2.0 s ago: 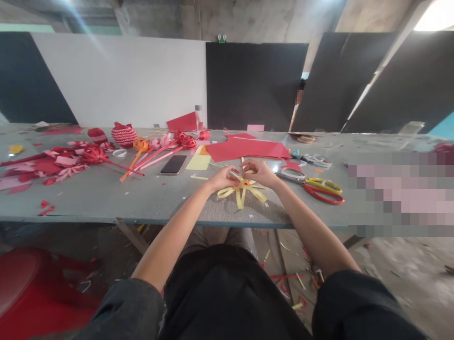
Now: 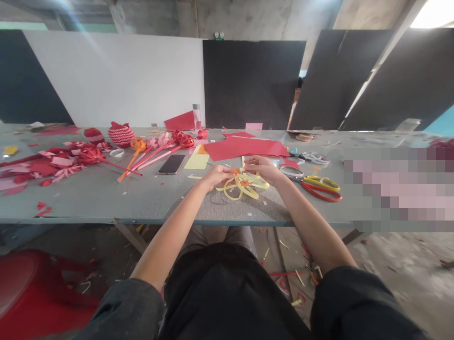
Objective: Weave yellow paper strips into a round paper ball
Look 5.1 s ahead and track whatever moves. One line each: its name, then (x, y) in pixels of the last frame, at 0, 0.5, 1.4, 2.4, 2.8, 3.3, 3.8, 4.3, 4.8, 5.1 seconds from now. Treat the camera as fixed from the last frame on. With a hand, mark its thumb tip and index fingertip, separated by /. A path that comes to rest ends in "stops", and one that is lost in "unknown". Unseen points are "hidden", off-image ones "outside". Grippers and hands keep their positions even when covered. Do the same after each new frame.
left hand: (238, 176)/(238, 177) (238, 178)/(239, 180) (239, 179)/(240, 181) (240, 179)/(240, 182) (239, 178)/(240, 179) (240, 177)/(240, 179) (238, 171)/(239, 177) (241, 182)/(240, 185) (241, 182)/(240, 186) (238, 180)/(240, 179)
right hand: (244, 169)/(245, 163) (242, 174)/(243, 167) (241, 175)/(242, 169) (241, 174)/(241, 170) (240, 173)/(238, 168) (241, 175)/(238, 168) (241, 169)/(241, 165) (251, 159)/(248, 160) (244, 162)/(243, 161) (242, 153)/(240, 151)

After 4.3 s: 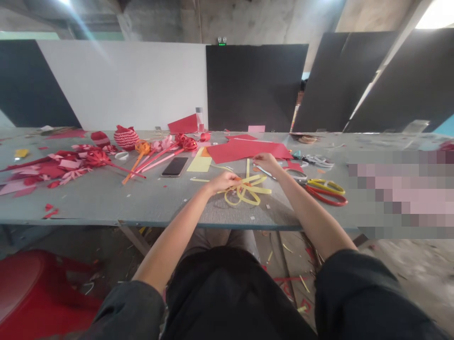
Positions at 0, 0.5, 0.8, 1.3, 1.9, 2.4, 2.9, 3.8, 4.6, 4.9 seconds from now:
left hand: (245, 185)/(244, 189) (244, 185)/(243, 190) (241, 183)/(243, 182) (236, 178)/(237, 177) (232, 172)/(233, 172) stops
right hand: (254, 162)/(251, 163) (247, 164)/(247, 163) (246, 156)/(243, 154) (246, 152)/(244, 160) (242, 167)/(240, 170) (240, 171)/(237, 172) (242, 172)/(237, 173) (240, 170)/(237, 173) (241, 171)/(239, 173) (243, 166)/(242, 168)

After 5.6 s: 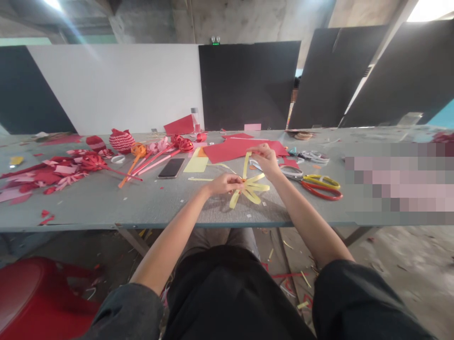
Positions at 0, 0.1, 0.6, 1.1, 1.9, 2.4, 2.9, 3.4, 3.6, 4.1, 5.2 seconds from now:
yellow paper strip ball frame: (245, 187) (245, 186) (241, 184) (240, 184) (240, 184) (240, 185) (238, 184) (239, 184) (239, 184) (243, 180) (247, 177)
left hand: (243, 187)/(242, 190) (243, 185)/(243, 189) (239, 177)/(237, 171) (233, 174)/(234, 168) (233, 173)/(233, 168) (233, 172)/(232, 167) (235, 172)/(231, 166) (236, 171)/(231, 166) (235, 172)/(230, 165) (228, 161)/(228, 165) (219, 180)/(221, 176)
right hand: (252, 155)/(247, 152) (252, 153)/(246, 151) (239, 162)/(235, 166) (236, 169)/(233, 165) (235, 171)/(233, 167) (234, 171)/(233, 167) (235, 168)/(232, 164) (237, 170)/(234, 163) (237, 166)/(234, 164) (244, 166)/(242, 157) (258, 155)/(256, 148)

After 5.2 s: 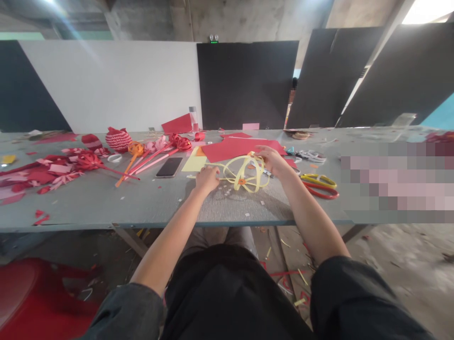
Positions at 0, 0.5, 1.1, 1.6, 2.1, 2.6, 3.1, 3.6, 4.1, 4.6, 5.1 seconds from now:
yellow paper strip ball frame: (245, 176) (246, 175) (238, 184) (239, 177) (237, 180) stops
left hand: (217, 179)/(219, 175) (227, 159)/(216, 158) (230, 160)/(230, 148) (241, 169)/(243, 165) (232, 166)/(232, 169) (230, 162)/(230, 165) (232, 165)/(231, 165) (232, 169)/(234, 168) stops
right hand: (255, 155)/(254, 147) (256, 158)/(251, 148) (247, 167)/(241, 171) (244, 152)/(242, 156) (235, 169)/(235, 170) (235, 165)/(234, 167) (238, 167)/(233, 166) (238, 168)/(235, 170) stops

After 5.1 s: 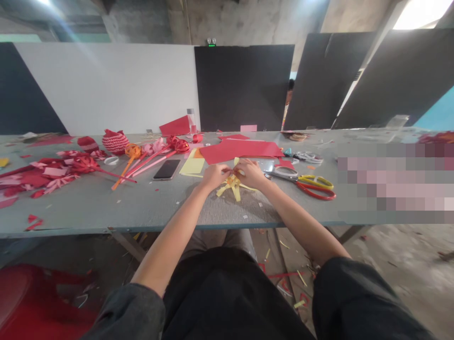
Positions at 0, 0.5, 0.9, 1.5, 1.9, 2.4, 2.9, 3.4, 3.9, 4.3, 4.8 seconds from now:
left hand: (231, 172)/(231, 173) (231, 167)/(231, 170) (231, 167)/(232, 168) (230, 167)/(231, 167) (231, 170)/(232, 171) (232, 171)/(233, 171) (227, 170)/(227, 171) (219, 167)/(229, 164) (224, 170)/(234, 169) (223, 161)/(231, 155) (231, 169)/(236, 167)

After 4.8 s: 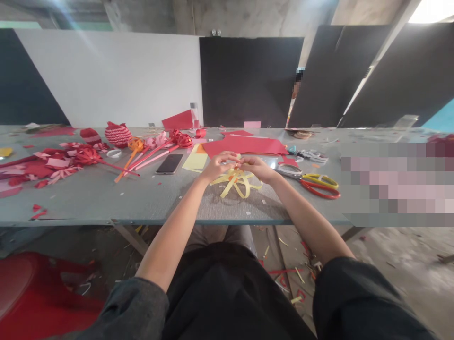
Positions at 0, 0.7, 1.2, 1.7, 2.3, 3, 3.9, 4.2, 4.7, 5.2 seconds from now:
yellow paper strip ball frame: (237, 179) (235, 176) (241, 160) (237, 183) (234, 184) (233, 184) (232, 182) (236, 180) stops
left hand: (234, 165)/(239, 163) (225, 150)/(226, 150) (205, 125)/(202, 126) (234, 171)/(233, 167) (231, 178)/(228, 168) (232, 179)/(229, 171) (231, 176)/(230, 166) (191, 175)/(194, 173) (175, 186)/(175, 186) (183, 178)/(182, 176)
right hand: (238, 167)/(238, 168) (243, 158)/(240, 159) (252, 138)/(245, 128) (239, 174)/(238, 166) (237, 181)/(235, 172) (236, 182)/(234, 174) (233, 178)/(236, 169) (238, 166)/(246, 157) (235, 171)/(239, 162) (243, 163)/(245, 157)

